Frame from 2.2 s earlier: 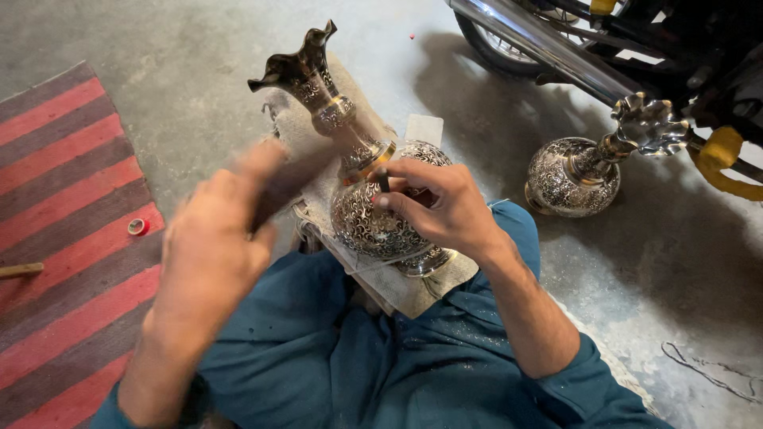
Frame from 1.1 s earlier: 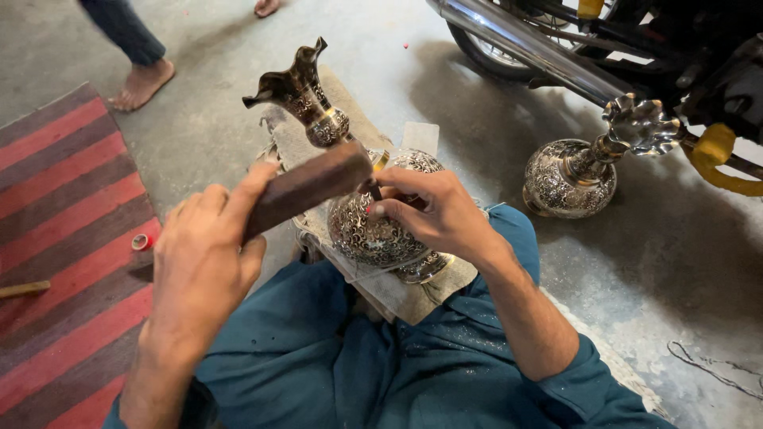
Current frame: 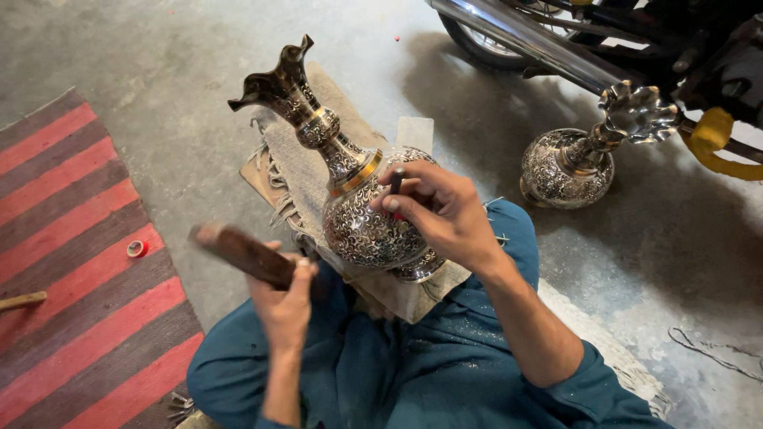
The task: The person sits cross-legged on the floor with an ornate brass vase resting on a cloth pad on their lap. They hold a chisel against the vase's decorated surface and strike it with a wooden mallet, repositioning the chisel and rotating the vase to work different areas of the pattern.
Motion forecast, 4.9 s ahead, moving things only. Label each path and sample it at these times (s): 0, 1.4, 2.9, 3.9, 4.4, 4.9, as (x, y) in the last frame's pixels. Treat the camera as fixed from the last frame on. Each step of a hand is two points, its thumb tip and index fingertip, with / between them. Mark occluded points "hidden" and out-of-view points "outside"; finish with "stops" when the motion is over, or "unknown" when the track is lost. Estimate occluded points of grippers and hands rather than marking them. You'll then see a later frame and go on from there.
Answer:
dark wooden mallet: (253, 257) (291, 161) (264, 177) (275, 178) (287, 169) (255, 189)
left hand: (304, 263)/(274, 247) (272, 217)/(263, 123) (249, 208)/(252, 126) (256, 237)/(245, 158) (265, 224)/(268, 128) (236, 209)/(268, 139)

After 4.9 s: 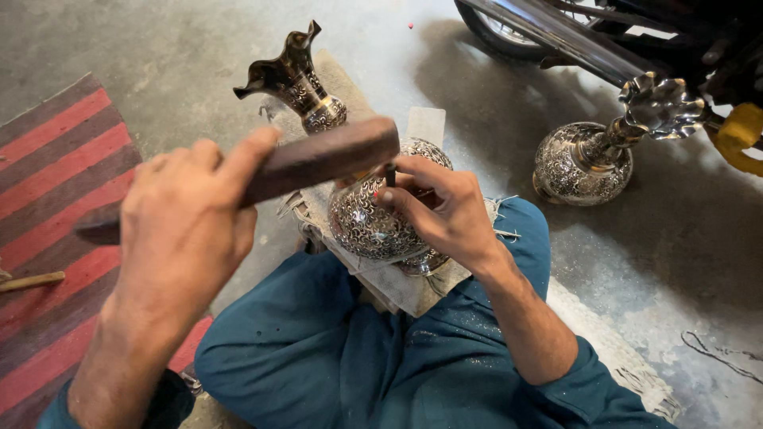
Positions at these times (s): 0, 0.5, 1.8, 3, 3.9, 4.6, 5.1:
large engraved brass vase: (360, 188) (360, 188) (360, 188) (360, 188) (367, 168) (367, 169) (362, 171)
dark wooden mallet: (256, 179) (267, 171) (245, 194) (317, 309) (377, 357) stops
small metal chisel: (390, 179) (388, 180) (435, 148) (495, 149) (474, 237) (491, 245) (558, 245)
left hand: (242, 198)/(274, 128) (249, 202)/(263, 125) (247, 238)/(227, 171) (363, 321)/(336, 304) (328, 126)/(301, 111) (365, 125)/(344, 101) (320, 221)/(301, 198)
right hand: (390, 193)/(384, 161) (388, 195)/(380, 165) (430, 158)/(421, 141) (485, 155)/(485, 145) (459, 210)/(456, 234) (460, 240)/(454, 244) (541, 242)/(550, 239)

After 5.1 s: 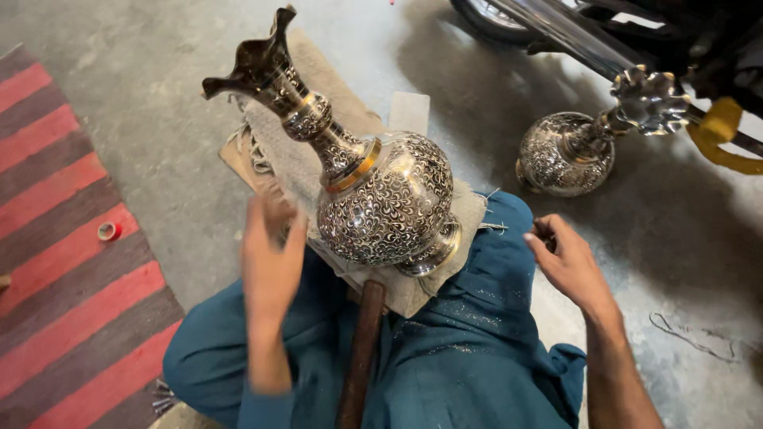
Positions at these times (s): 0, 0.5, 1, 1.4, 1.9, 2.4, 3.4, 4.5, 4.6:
dark wooden mallet: (362, 355) (353, 338) (308, 320) (302, 281) (243, 255) (228, 242) (230, 233) (229, 221) (221, 206)
small metal chisel: (542, 237) (489, 196) (397, 195) (394, 200) (388, 196) (386, 199) (385, 195) stops
left hand: (302, 218)/(281, 195) (373, 361)/(360, 345) (371, 300)/(345, 287) (344, 299)/(323, 269) (272, 282)/(236, 235) (253, 246)/(226, 175) (237, 211)/(252, 157) (235, 209)/(252, 152) (245, 214)/(241, 143)
right hand: (527, 234)/(535, 231) (482, 216)/(481, 190) (389, 216)/(384, 192) (387, 217)/(380, 195) (384, 211)/(379, 191) (383, 211)/(376, 190) (386, 209)/(377, 187) (379, 208)/(373, 190) (381, 208)/(375, 181)

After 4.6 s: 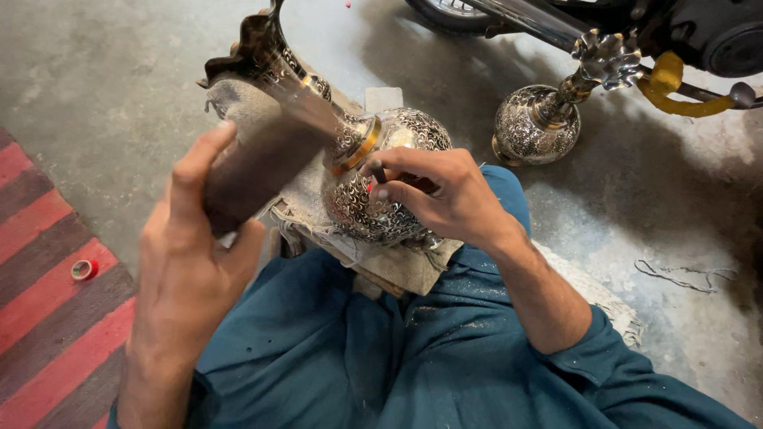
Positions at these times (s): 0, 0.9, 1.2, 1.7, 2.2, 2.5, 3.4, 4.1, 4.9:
dark wooden mallet: (253, 176) (264, 176) (259, 200) (212, 155) (246, 196) (314, 262) (253, 292) (290, 245) (268, 199)
small metal chisel: (379, 174) (379, 178) (379, 177) (381, 174) (395, 159) (381, 181) (420, 120) (388, 164) (392, 165)
left hand: (248, 212)/(241, 133) (259, 230)/(230, 139) (240, 212)/(254, 143) (235, 225)/(173, 136) (244, 249)/(210, 175) (355, 273)/(331, 252) (311, 292)/(275, 271) (325, 272)/(300, 254) (263, 262)/(229, 176)
right hand: (383, 190)/(373, 163) (382, 191)/(371, 166) (380, 191)/(369, 173) (380, 189)/(372, 163) (389, 178)/(378, 153) (381, 200)/(375, 178) (405, 136)/(395, 118) (385, 182)/(378, 154) (387, 182)/(380, 160)

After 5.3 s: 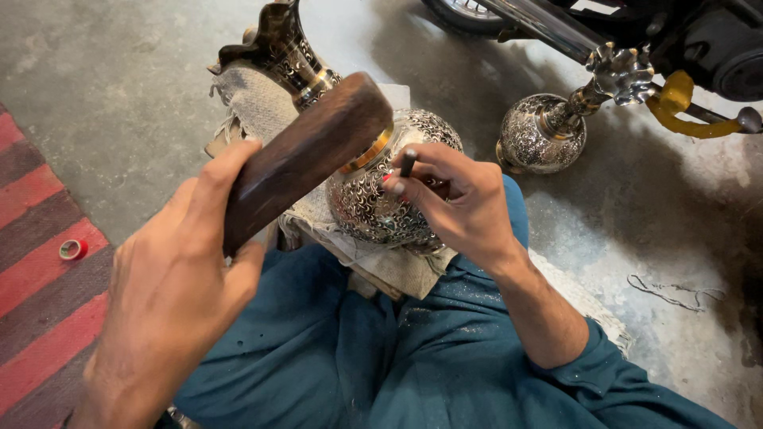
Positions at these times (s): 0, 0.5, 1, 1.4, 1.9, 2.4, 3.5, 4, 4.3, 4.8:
dark wooden mallet: (280, 176) (295, 155) (292, 145) (283, 126) (268, 152) (276, 138) (264, 126) (257, 142) (278, 137) (259, 161)
left hand: (256, 240)/(243, 138) (255, 202)/(268, 103) (261, 202)/(262, 98) (257, 184)/(244, 83) (225, 204)/(231, 114) (251, 203)/(232, 98) (244, 184)/(228, 92) (216, 192)/(226, 100) (252, 205)/(239, 108) (228, 189)/(260, 108)
right hand: (396, 186)/(397, 159) (396, 182)/(398, 153) (394, 183)/(393, 156) (391, 187)/(391, 159) (391, 174)/(388, 148) (385, 185)/(389, 154) (384, 185)/(381, 152) (388, 176)/(387, 146) (385, 181)/(384, 150) (383, 180)/(383, 156)

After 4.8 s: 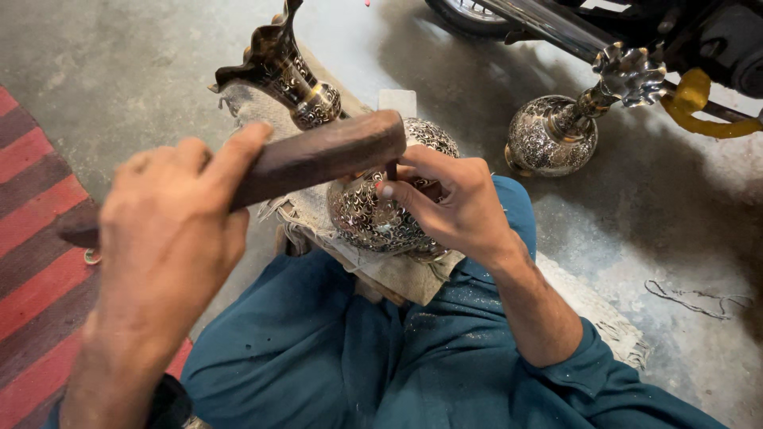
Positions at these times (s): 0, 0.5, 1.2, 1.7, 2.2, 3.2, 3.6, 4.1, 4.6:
large engraved brass vase: (361, 185) (361, 185) (361, 185) (361, 185) (361, 185) (361, 185) (358, 160) stops
dark wooden mallet: (256, 176) (257, 168) (266, 167) (271, 152) (244, 193) (377, 351) (377, 351) (377, 351) (373, 340)
small metal chisel: (391, 172) (391, 169) (388, 171) (385, 170) (454, 128) (499, 173) (481, 147) (462, 143) (453, 162)
left hand: (232, 201)/(260, 124) (228, 190)/(255, 120) (232, 191)/(257, 118) (249, 197)/(253, 111) (242, 240)/(218, 176) (334, 296)/(308, 271) (282, 92)/(281, 76) (297, 86)/(280, 81) (384, 352)/(360, 336)
right hand: (382, 190)/(381, 166) (384, 191)/(382, 165) (381, 190)/(380, 164) (379, 191)/(378, 164) (444, 138)/(440, 121) (491, 181)/(489, 168) (477, 137)/(482, 129) (461, 132)/(460, 125) (443, 183)/(436, 163)

